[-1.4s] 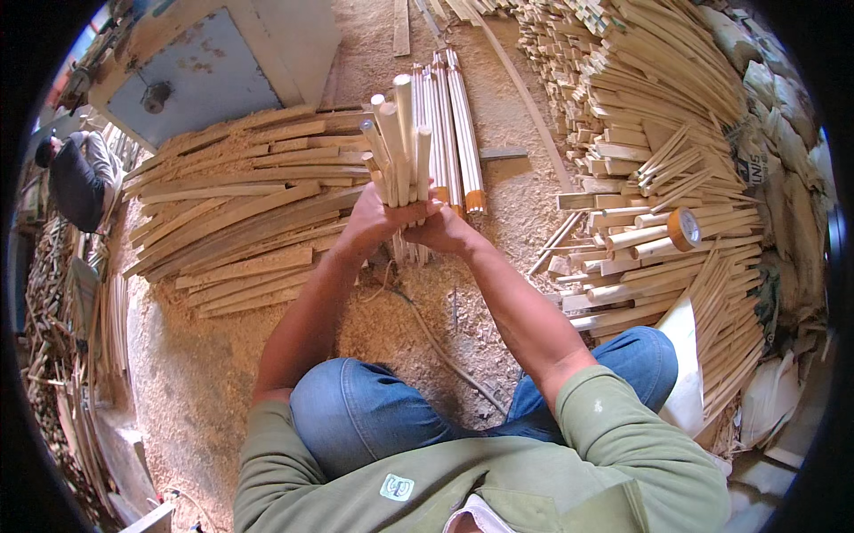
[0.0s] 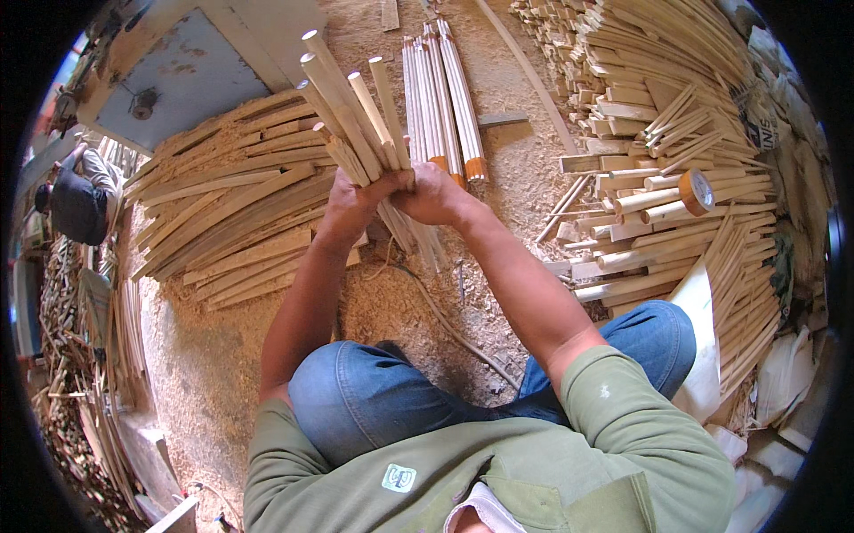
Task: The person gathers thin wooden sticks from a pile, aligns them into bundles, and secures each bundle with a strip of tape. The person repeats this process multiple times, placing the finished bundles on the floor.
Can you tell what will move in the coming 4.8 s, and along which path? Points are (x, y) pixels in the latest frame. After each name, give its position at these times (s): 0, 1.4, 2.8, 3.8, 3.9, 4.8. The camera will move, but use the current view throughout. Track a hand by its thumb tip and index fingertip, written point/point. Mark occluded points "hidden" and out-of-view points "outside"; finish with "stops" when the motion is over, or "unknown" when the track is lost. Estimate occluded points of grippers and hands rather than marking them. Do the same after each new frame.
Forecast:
bundle of thin wooden sticks: (378, 163) (357, 172) (390, 118) (353, 130) (365, 147) (379, 161)
left hand: (404, 174)/(402, 149) (391, 169)/(377, 158) (419, 109)/(420, 92) (385, 142)/(375, 129) (402, 166)/(392, 154) (392, 168)/(396, 161)
right hand: (391, 194)/(381, 173) (507, 47)/(486, 50) (377, 202)/(380, 182) (369, 234)/(378, 211) (383, 231)/(388, 205) (392, 187)/(384, 172)

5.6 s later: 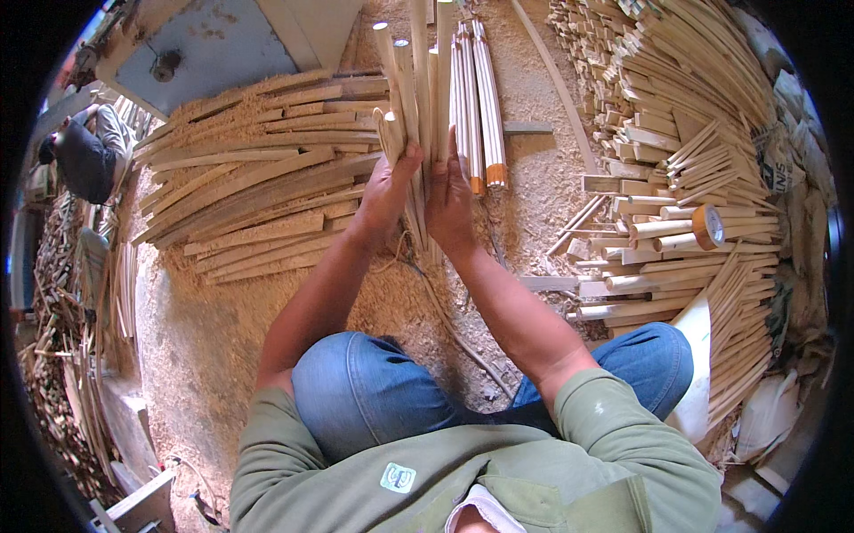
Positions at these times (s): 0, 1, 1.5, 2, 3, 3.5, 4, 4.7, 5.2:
bundle of thin wooden sticks: (418, 140) (401, 145) (390, 160) (390, 165) (394, 103) (392, 137) (381, 147) (380, 154) (392, 151)
thin wooden stick: hidden hidden hidden hidden hidden hidden (511, 129) (479, 136) hidden
left hand: (414, 143)/(423, 135) (421, 150)/(422, 144) (412, 156)/(409, 152) (413, 158)/(403, 156) (418, 61)/(410, 65) (423, 130)/(418, 127) (411, 144)/(405, 141) (406, 145)/(401, 144) (424, 151)/(417, 148)
right hand: (435, 160)/(455, 124) (412, 179)/(425, 143) (443, 164)/(447, 157) (701, 64)/(689, 60) (399, 169)/(401, 136) (428, 177)/(428, 161) (516, 106)/(514, 85) (459, 119)/(468, 124) (415, 187)/(416, 173)

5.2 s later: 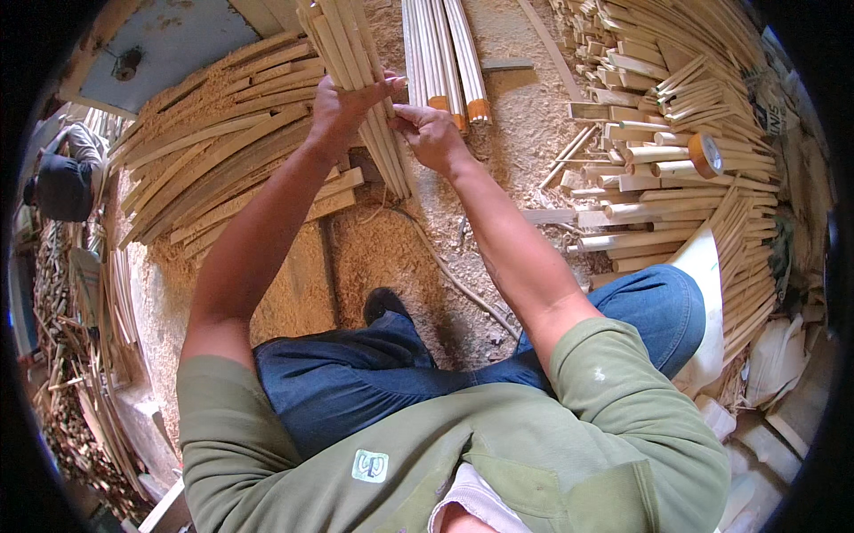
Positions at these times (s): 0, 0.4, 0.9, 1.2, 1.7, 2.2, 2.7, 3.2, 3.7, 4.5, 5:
bundle of thin wooden sticks: (363, 91) (341, 69) (357, 82) (362, 85) (365, 84) (355, 86) (350, 89) (319, 97) (359, 94) (363, 53) (360, 53)
thin wooden stick: hidden hidden hidden hidden hidden (386, 131) (468, 82) (570, 45) (430, 58) hidden hidden
left hand: (395, 84)/(388, 82) (331, 1)/(331, 5) (383, 58)/(376, 66) (384, 58)/(382, 70) (397, 70)/(389, 59) (383, 75)/(379, 69) (377, 91)/(373, 91) (343, 82)/(343, 89) (392, 88)/(383, 92) (386, 37)/(385, 39) (399, 48)/(386, 43)
right hand: (392, 125)/(392, 112) (371, 141)/(364, 127) (394, 136)/(404, 124) (385, 136)/(392, 126) (383, 135)/(395, 124) (398, 123)/(400, 109) (485, 75)/(475, 66) (571, 52)/(573, 60) (413, 68)/(432, 80) (355, 154)/(360, 137) (366, 135)/(384, 106)

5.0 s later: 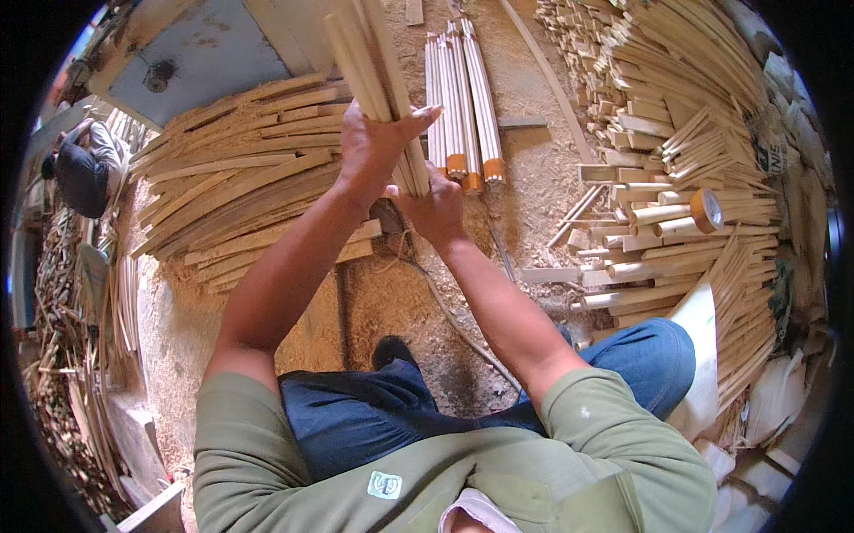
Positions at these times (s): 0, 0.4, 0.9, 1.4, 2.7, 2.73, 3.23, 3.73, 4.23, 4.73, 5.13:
bundle of thin wooden sticks: (390, 113) (394, 122) (369, 110) (353, 91) (413, 113) (416, 114) (410, 120) (412, 126) (414, 130) (446, 132) (441, 137)
left hand: (428, 116)/(415, 108) (433, 136)/(423, 126) (385, 70)/(381, 74) (380, 87)/(379, 91) (431, 110)/(426, 117) (433, 110)/(428, 117) (429, 116)/(423, 119) (431, 120)/(426, 124) (432, 122)/(425, 126) (468, 130)/(460, 132) (463, 130)/(453, 137)
right hand: (389, 193)/(407, 165) (391, 202)/(401, 182) (385, 209)/(388, 193) (383, 192)/(396, 172) (697, 286)/(694, 287) (700, 286)/(697, 287) (701, 302)/(701, 300) (710, 293)/(707, 295) (718, 293)/(713, 296) (704, 289)/(710, 292) (697, 289)/(702, 295)

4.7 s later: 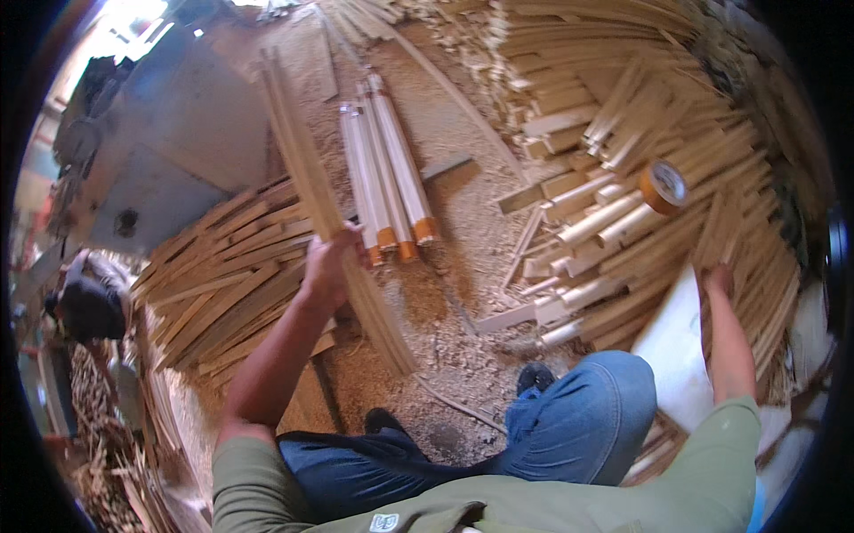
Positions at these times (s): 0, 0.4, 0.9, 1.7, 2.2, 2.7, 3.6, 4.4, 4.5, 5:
bundle of thin wooden sticks: (336, 237) (334, 243) (330, 240) (277, 226) (256, 245) (263, 250) (301, 256) (303, 270) (312, 271) (287, 276)
pair of thin wooden sticks: hidden hidden (747, 251) (319, 191) (303, 279) hidden hidden hidden hidden hidden
left hand: (353, 229)/(353, 229) (351, 229)/(349, 236) (346, 230)/(343, 230) (277, 201)/(307, 202) (263, 207)/(283, 208) (269, 241)/(271, 234) (326, 264)/(315, 254) (334, 281)/(323, 274) (344, 286)/(333, 277) (318, 284)/(307, 269)
right hand: (703, 267)/(711, 266) (694, 270)/(703, 273) (761, 220)/(756, 221) (295, 161)/(299, 140) (273, 251)/(265, 199) (303, 319)/(296, 287) (326, 307)/(321, 279) (331, 306)/(337, 280) (333, 309)/(340, 281) (335, 302)/(345, 283)

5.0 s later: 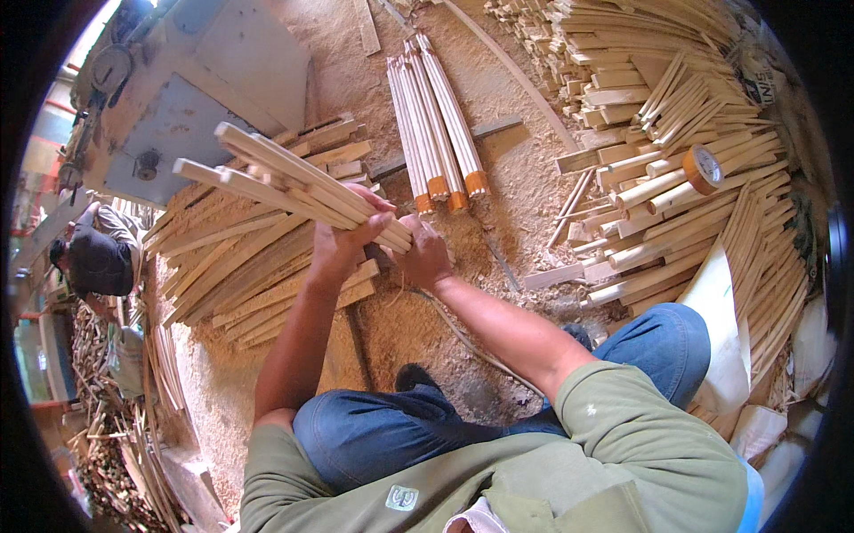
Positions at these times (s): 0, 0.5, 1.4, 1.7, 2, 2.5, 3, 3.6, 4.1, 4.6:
bundle of thin wooden sticks: (344, 211) (344, 200) (351, 204) (353, 204) (356, 210) (357, 204) (360, 190) (364, 211) stops
short wooden stick: hidden hidden (446, 177) (500, 93) (637, 67) (662, 98) hidden hidden hidden hidden
left hand: (388, 215)/(377, 199) (390, 213)/(384, 195) (388, 206)/(381, 195) (389, 209)/(377, 202) (390, 216)/(378, 210) (391, 210)/(383, 205) (406, 201)/(392, 193) (399, 216)/(400, 208) (390, 213)/(378, 208) (391, 209)/(379, 206)
right hand: (387, 245)/(400, 226) (392, 235)/(402, 210) (439, 233)/(443, 234) (494, 109)/(490, 113) (619, 62)/(620, 68) (658, 100)/(661, 97) (566, 51)/(572, 33) (540, 177)/(535, 163) (751, 257)/(750, 259) (736, 292)/(737, 293)

